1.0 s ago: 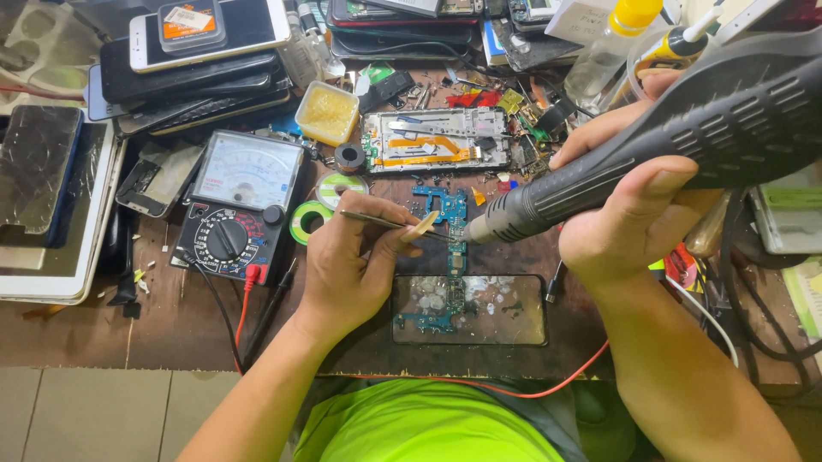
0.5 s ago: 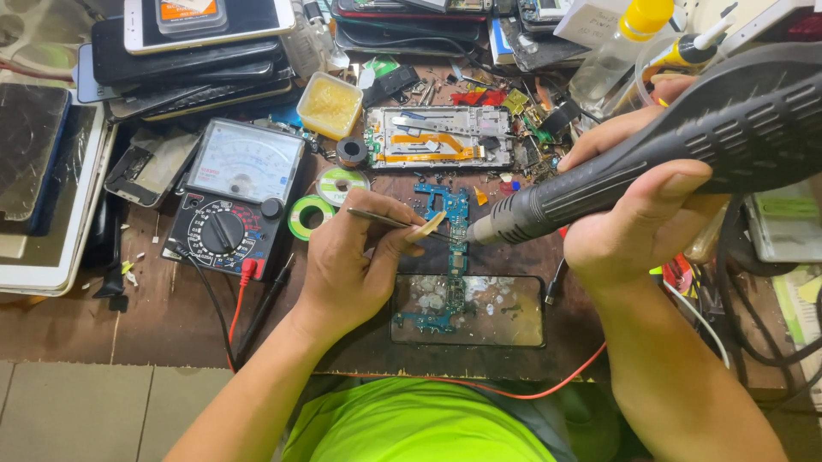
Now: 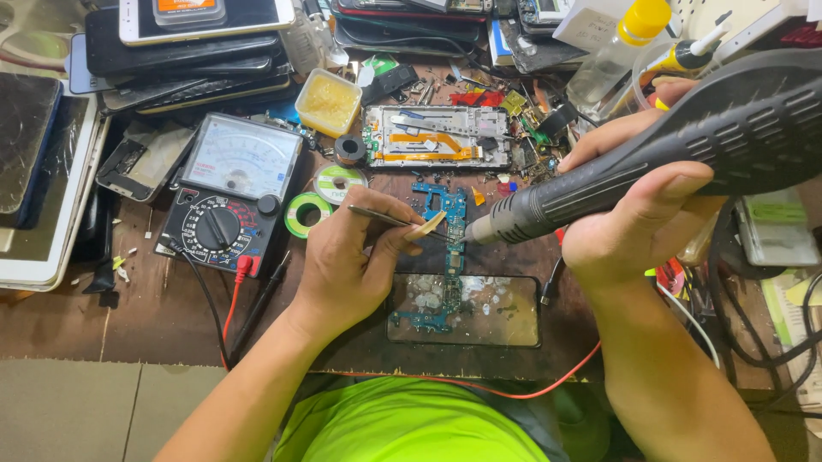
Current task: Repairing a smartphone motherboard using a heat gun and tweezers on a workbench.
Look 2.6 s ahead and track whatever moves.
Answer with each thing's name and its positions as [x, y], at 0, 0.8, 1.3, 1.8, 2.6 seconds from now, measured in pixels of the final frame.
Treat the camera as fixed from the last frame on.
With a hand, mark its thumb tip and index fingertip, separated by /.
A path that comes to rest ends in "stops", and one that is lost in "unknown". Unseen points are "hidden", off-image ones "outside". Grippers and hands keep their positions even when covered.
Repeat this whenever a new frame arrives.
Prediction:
right hand: [707, 168]/[586, 170] [707, 169]/[607, 158] [712, 167]/[594, 173] [713, 165]/[591, 175] [717, 171]/[622, 146]

